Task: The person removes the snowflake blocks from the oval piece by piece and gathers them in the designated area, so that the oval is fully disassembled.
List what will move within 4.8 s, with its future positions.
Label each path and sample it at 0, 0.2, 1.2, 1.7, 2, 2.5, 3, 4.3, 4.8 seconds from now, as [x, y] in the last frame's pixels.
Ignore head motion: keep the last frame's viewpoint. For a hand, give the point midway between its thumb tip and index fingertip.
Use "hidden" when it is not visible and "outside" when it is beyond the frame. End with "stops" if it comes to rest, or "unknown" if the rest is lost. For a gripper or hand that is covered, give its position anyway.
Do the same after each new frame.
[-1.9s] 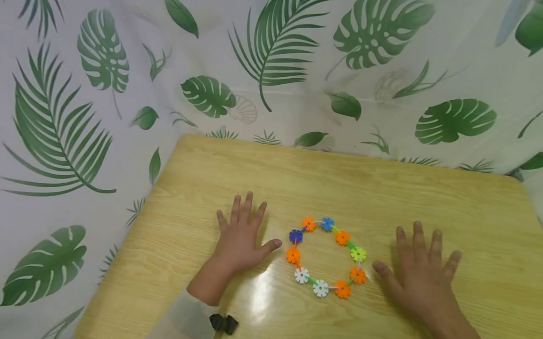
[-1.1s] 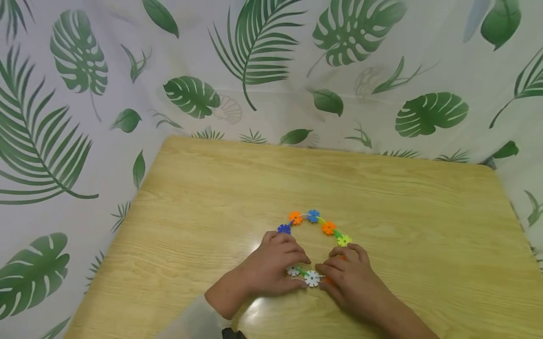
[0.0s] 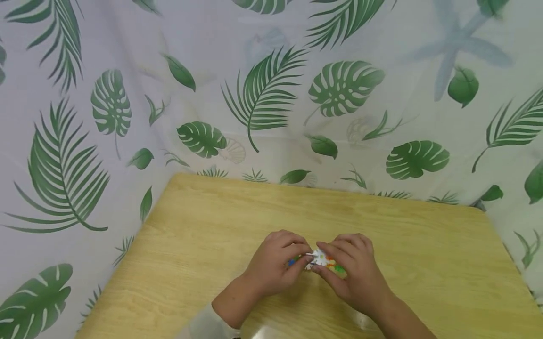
multicolored chain of snowflake blocks: [312, 261] [312, 259] [310, 254] [309, 254] [310, 254] [317, 257] [318, 255] [306, 251] [307, 250]
white snowflake block: [319, 257] [319, 256] [331, 260] [326, 266] [324, 268] [323, 265] [317, 257] [292, 240] [248, 221]
orange snowflake block: [330, 263] [330, 260] [341, 261] [337, 267] [334, 268] [332, 267] [327, 259] [338, 254] [339, 253]
left hand: [318, 251] [316, 248] [313, 276] [317, 267] [325, 256] [324, 255] [317, 249] [292, 229] [256, 214]
right hand: [320, 251] [320, 250] [329, 253] [327, 258] [324, 260] [324, 258] [331, 256] [342, 249] [345, 250]

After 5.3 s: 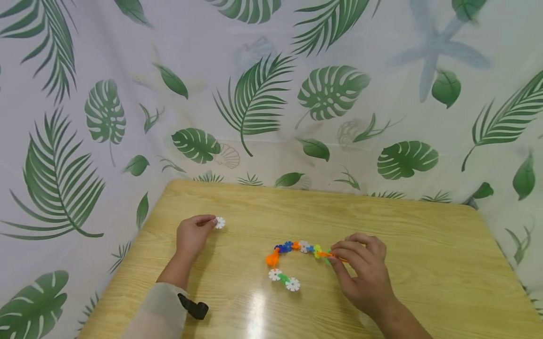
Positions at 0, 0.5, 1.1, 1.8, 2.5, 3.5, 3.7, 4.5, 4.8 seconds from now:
multicolored chain of snowflake blocks: [298, 250] [297, 249] [296, 249] [301, 251] [309, 253] [309, 251] [307, 251] [301, 251] [301, 251]
orange snowflake block: [326, 254] [325, 254] [324, 253] [317, 254] [322, 256] [315, 255] [312, 255] [300, 246] [280, 224]
left hand: [229, 214] [224, 217] [250, 220] [318, 246] [322, 250] [316, 248] [314, 247] [301, 238] [283, 220]

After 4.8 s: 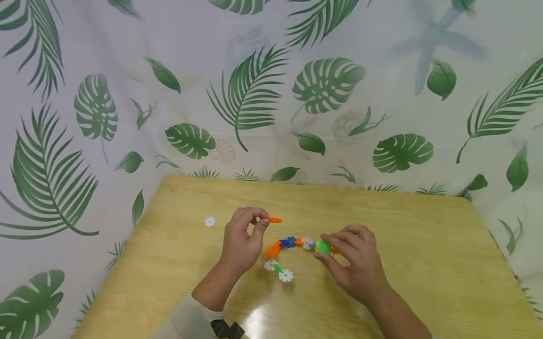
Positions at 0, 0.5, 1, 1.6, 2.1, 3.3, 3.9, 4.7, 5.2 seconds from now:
orange snowflake block: [275, 219] [250, 222] [230, 222] [225, 223] stops
green snowflake block: [324, 248] [330, 250] [326, 252] [322, 253] [324, 254] [320, 254] [317, 255] [311, 252] [310, 252]
orange snowflake block: [334, 251] [339, 253] [336, 255] [333, 256] [333, 256] [331, 258] [326, 260] [319, 254] [318, 255]
left hand: [279, 215] [258, 216] [240, 215] [233, 216] [230, 215] [294, 233] [316, 245] [311, 240] [310, 241]

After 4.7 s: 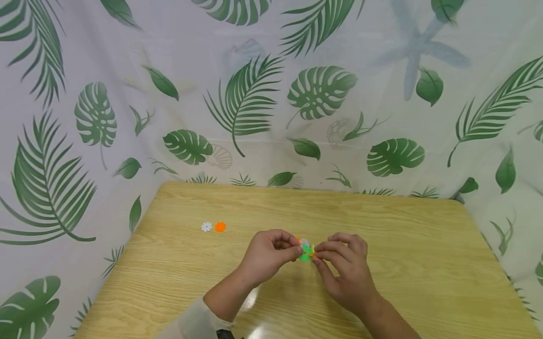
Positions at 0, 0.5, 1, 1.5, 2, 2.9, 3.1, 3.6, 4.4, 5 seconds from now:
green snowflake block: [306, 253] [305, 254] [280, 230] [258, 226] [240, 225] [234, 225] stops
left hand: [307, 243] [306, 243] [281, 223] [263, 220] [248, 218] [241, 219] [241, 219] [246, 218] [296, 234] [315, 250]

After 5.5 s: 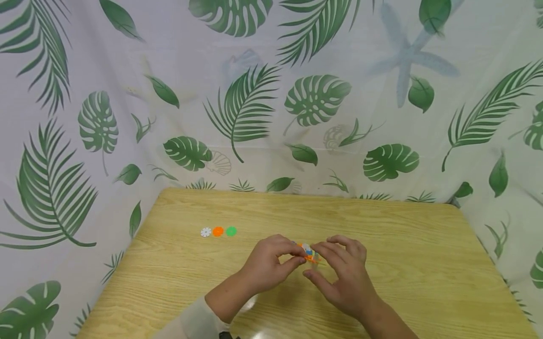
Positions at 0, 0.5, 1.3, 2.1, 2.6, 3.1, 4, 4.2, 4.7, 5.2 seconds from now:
orange snowflake block: [310, 259] [306, 259] [303, 256] [275, 236] [257, 237] [235, 236] [206, 243] stops
left hand: [312, 253] [309, 251] [306, 250] [280, 231] [263, 232] [243, 230] [214, 235] [214, 237] [213, 238] [224, 231]

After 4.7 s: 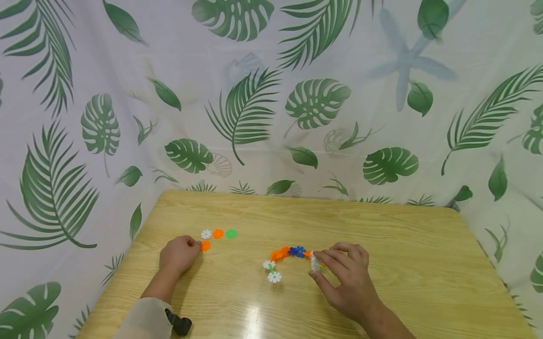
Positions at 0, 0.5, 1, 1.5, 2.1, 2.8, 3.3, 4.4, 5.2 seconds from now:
multicolored chain of snowflake blocks: [297, 252] [297, 253] [299, 256] [299, 259] [300, 259] [305, 262] [306, 265] [313, 257] [312, 259]
white snowflake block: [315, 265] [314, 264] [315, 264] [310, 265] [303, 270] [301, 270] [299, 270] [275, 247] [245, 246]
left hand: [213, 240] [224, 233] [251, 232] [281, 242] [304, 258] [304, 262] [303, 260] [278, 241] [252, 241]
right hand: [317, 256] [316, 255] [315, 255] [312, 257] [305, 261] [306, 270] [309, 266] [318, 261] [316, 263]

